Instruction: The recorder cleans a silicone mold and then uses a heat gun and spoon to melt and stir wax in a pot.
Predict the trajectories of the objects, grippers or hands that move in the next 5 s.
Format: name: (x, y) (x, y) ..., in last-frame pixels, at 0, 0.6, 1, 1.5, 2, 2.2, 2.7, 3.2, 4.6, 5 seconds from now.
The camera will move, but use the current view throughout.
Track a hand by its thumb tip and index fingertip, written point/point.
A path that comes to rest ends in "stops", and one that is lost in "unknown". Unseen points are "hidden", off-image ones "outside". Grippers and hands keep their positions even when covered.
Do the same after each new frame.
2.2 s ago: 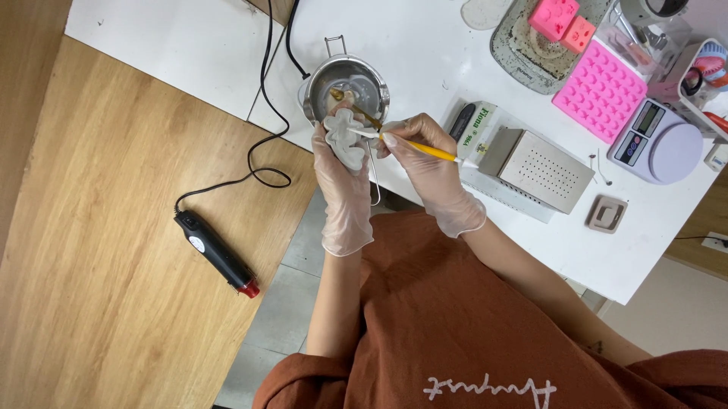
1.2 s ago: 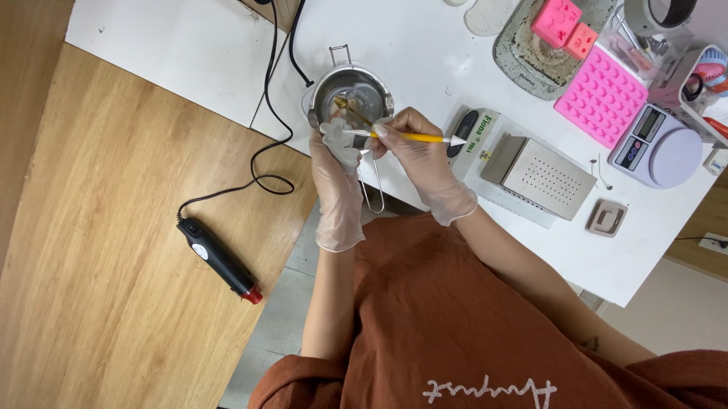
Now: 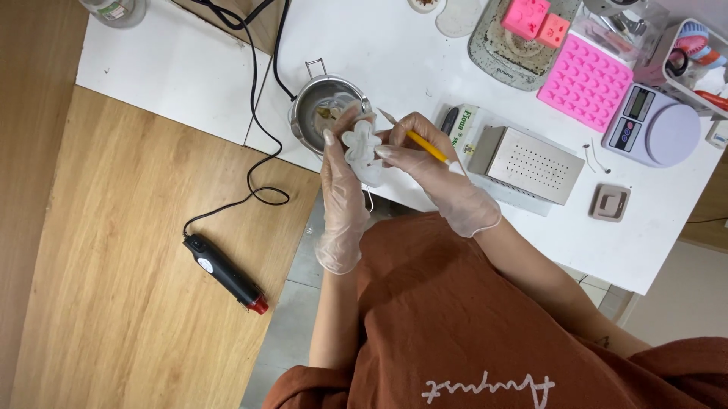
white flower-shaped silicone mold: (363, 151) (395, 153) (399, 156) (404, 163) (399, 168) (399, 170) (398, 171) (369, 165) (320, 125) (345, 132)
yellow-handled craft tool: (423, 143) (449, 138) (451, 142) (456, 146) (450, 148) (453, 149) (450, 149) (415, 140) (438, 130) (457, 140)
left hand: (325, 132)/(357, 108) (381, 162)/(370, 126) (381, 172)/(373, 139) (388, 179)/(376, 139) (384, 180)/(379, 147) (384, 183)/(379, 152) (382, 184)/(377, 154) (361, 178)/(353, 152) (308, 130)/(287, 115) (337, 147)/(320, 119)
right hand: (383, 149)/(397, 146) (406, 148)/(420, 141) (411, 152)/(423, 145) (412, 164)/(429, 151) (405, 171)/(426, 155) (406, 173)/(429, 156) (404, 174)/(428, 153) (378, 161)/(400, 149) (408, 131)/(420, 134) (425, 134)/(436, 138)

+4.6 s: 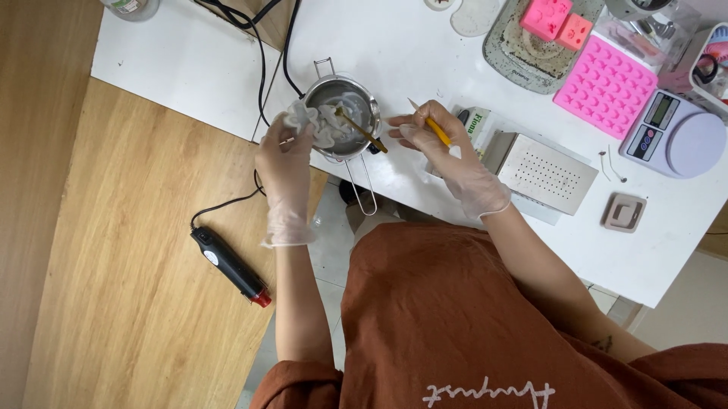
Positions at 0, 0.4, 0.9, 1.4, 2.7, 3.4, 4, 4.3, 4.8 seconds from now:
white flower-shaped silicone mold: (317, 123) (331, 133) (508, 126) outside (582, 119) (589, 128) stops
yellow-handled craft tool: (436, 128) (452, 139) (551, 167) (665, 178) (586, 143) (614, 139) (647, 46) outside outside
left hand: (310, 127)/(289, 113) (332, 145)/(318, 117) (469, 169)/(432, 79) (574, 167)/(571, 83) (516, 158)/(493, 143) (511, 166)/(496, 128) (501, 168)/(500, 136) (507, 154)/(493, 111) (458, 180)/(439, 167)
right hand: (406, 129)/(418, 132) (419, 133)/(431, 137) (488, 162)/(517, 157) (594, 164)/(629, 164) (576, 129)/(579, 124) (607, 121)/(613, 116) (641, 52)/(636, 52) outside outside

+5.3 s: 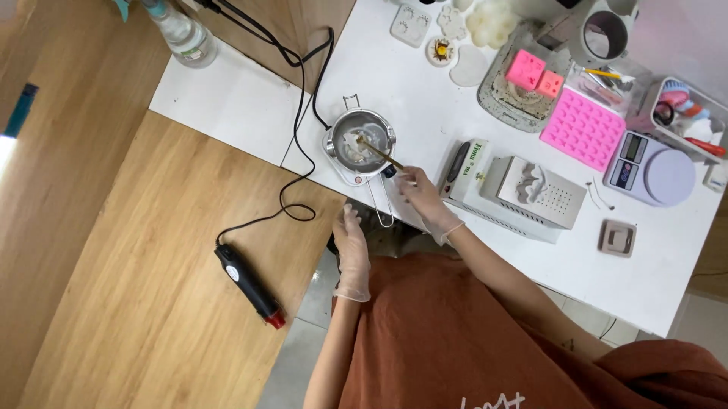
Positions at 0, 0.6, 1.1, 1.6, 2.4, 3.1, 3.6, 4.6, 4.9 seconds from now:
gold long-handled spoon: (381, 153) (364, 150) (373, 144) (373, 158) (375, 151) (379, 146) (383, 144) (396, 141) (400, 138)
steel melting pot with wire handle: (361, 141) (350, 142) (361, 132) (370, 128) (362, 131) (361, 139) (372, 146) (379, 146) (379, 143)
left hand: (348, 212)/(348, 209) (373, 204)/(381, 204) (401, 200)/(401, 190) (406, 217)/(402, 211) (396, 190)/(403, 183) (382, 194)/(396, 187) (393, 198)/(395, 192) (387, 202)/(383, 193) (386, 201)/(383, 193)
right hand: (396, 185)/(400, 172) (391, 157)/(395, 153) (382, 158)/(376, 152) (377, 198)/(369, 181) (398, 163)/(385, 158) (406, 149)/(398, 147) (396, 135)/(392, 130) (404, 130)/(403, 132) (409, 126)/(404, 136)

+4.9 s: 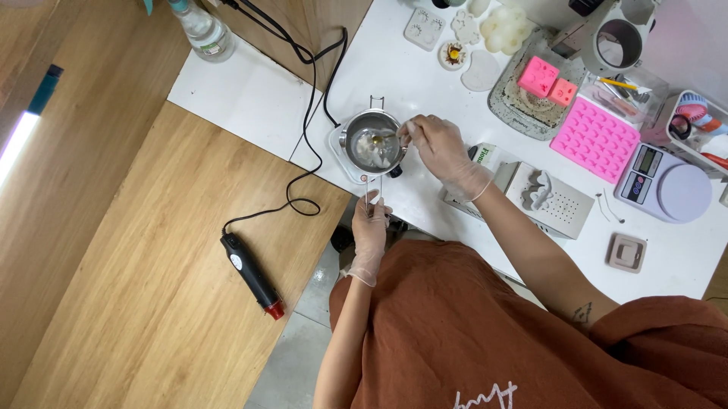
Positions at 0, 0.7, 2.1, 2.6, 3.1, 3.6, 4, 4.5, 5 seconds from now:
gold long-handled spoon: (391, 136) (393, 133) (393, 155) (404, 157) (407, 152) (404, 147) (413, 140) stops
black heat gun with red nozzle: (251, 275) (251, 275) (254, 259) (265, 256) (274, 157) (259, 140) (317, 139) (323, 137) (323, 133)
left hand: (382, 201)/(379, 193) (382, 201)/(380, 192) (271, 258)/(236, 265) (223, 243)/(246, 237) (242, 167)/(242, 119) (219, 142)/(219, 121) (301, 122)/(296, 121) (308, 117)/(296, 118) (311, 113)/(290, 114)
right hand: (404, 127)/(400, 137) (404, 135)/(404, 142) (417, 145)/(407, 153) (432, 152)/(420, 157) (431, 154)/(420, 155) (425, 148)/(414, 151) (438, 141)/(425, 145) stops

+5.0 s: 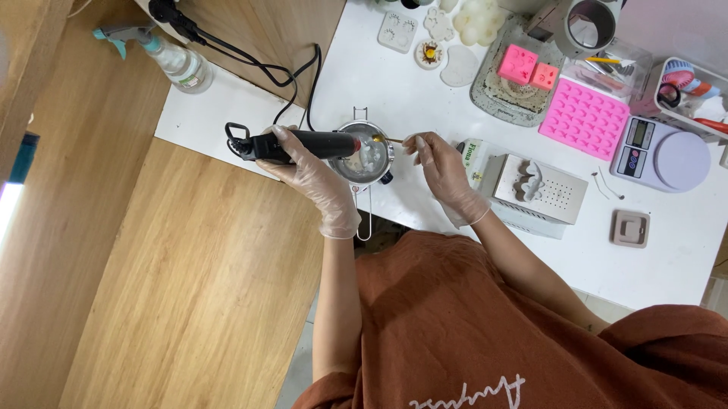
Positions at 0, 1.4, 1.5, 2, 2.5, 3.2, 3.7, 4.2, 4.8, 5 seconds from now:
gold long-handled spoon: (394, 140) (365, 184) (365, 184) (368, 184) (371, 173) (367, 169) (382, 167) (382, 167) (382, 167) (370, 167)
black heat gun with red nozzle: (303, 145) (317, 140) (317, 140) (319, 140) (319, 139) (319, 140) (312, 137) (309, 135) (311, 144) (311, 141)
left hand: (279, 132)/(263, 134) (297, 128)/(283, 128) (298, 127)/(282, 129) (301, 127)/(285, 128) (298, 123)/(284, 127) (297, 123)/(287, 125) (289, 122)/(273, 125) (285, 121)/(268, 123) (292, 129)/(277, 131) (293, 127)/(278, 131)
right hand: (418, 141)/(408, 146) (377, 194)/(377, 189) (377, 194)/(378, 189) (378, 191)/(377, 185) (382, 181)/(379, 180) (385, 189)/(377, 181) (550, 335)/(572, 347) (535, 332)/(515, 315) (390, 191)/(405, 180) (381, 181)/(386, 185)

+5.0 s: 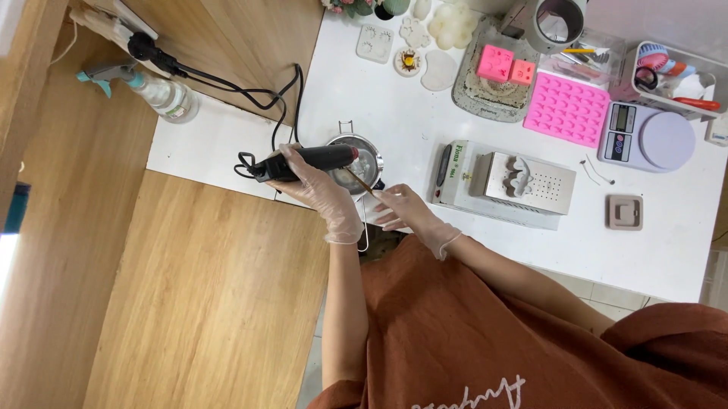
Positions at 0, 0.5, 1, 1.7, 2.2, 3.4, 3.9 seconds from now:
black heat gun with red nozzle: (305, 161) (308, 162) (320, 158) (322, 159) (320, 156) (302, 156) (292, 160)
left hand: (286, 150)/(272, 155) (288, 151)/(277, 156) (305, 146)/(282, 152) (307, 146)/(285, 150) (303, 142)/(281, 148) (284, 143)/(276, 145) (271, 146)/(254, 151)
right hand: (378, 192)/(384, 195) (376, 194)/(378, 211) (380, 202)/(391, 206) (382, 206)/(391, 209) (382, 205)/(393, 211) (384, 205)/(397, 215) (383, 205)/(398, 216)

